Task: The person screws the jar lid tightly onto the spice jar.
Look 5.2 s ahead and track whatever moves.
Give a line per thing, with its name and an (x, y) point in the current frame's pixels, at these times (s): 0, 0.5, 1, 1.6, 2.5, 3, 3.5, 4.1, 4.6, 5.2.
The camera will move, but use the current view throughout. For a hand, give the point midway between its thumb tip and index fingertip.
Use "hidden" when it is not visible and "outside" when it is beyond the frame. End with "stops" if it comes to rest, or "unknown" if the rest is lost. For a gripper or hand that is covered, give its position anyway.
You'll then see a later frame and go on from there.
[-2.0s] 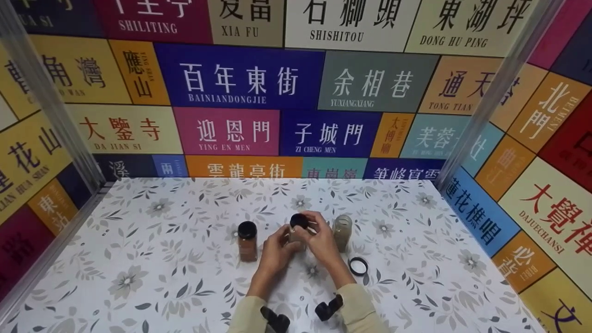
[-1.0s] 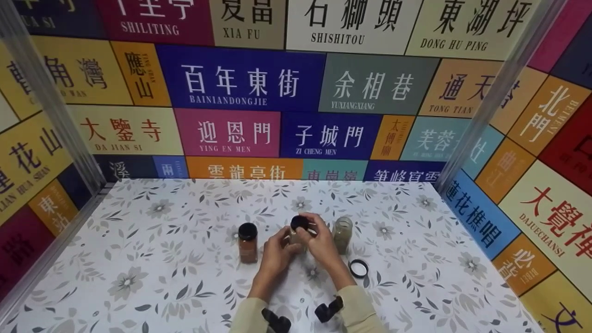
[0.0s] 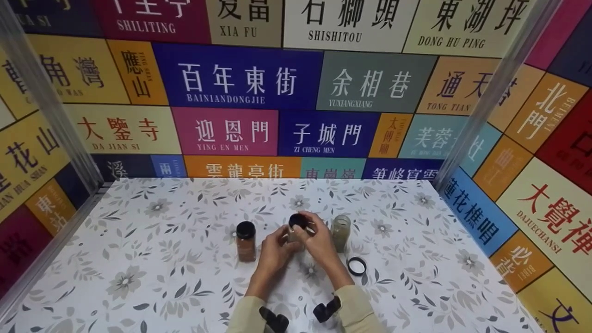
black jar lid: (356, 266) (356, 266) (356, 266) (356, 266) (356, 266) (356, 266) (357, 264) (356, 260) (363, 241) (366, 214)
left hand: (301, 228) (299, 224) (300, 215) (304, 214) (334, 228) (342, 227) (345, 232) stops
right hand: (302, 214) (304, 211) (314, 203) (333, 200) (359, 223) (362, 236) (357, 255) (356, 256) (366, 239) (365, 208)

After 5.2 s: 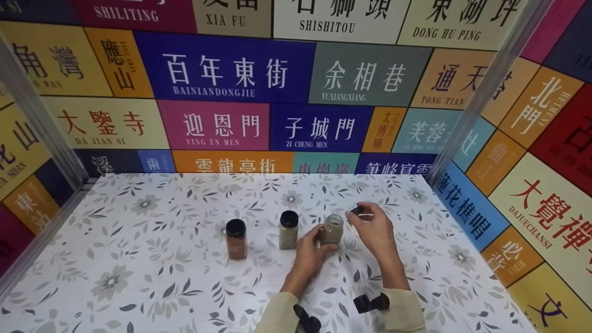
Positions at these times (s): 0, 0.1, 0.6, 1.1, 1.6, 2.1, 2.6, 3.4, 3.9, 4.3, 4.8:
black jar lid: (357, 211) (354, 209) (343, 209) (339, 216) (335, 219) stops
right hand: (358, 204) (354, 202) (347, 200) (342, 211) (338, 216) (338, 217) (338, 218) (337, 219) (337, 217) (340, 217) (341, 223)

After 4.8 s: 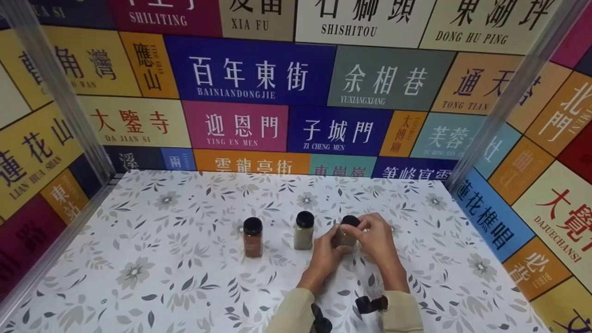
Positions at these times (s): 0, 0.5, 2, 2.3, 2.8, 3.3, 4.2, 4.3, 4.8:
right hand: (357, 225) (353, 215) stops

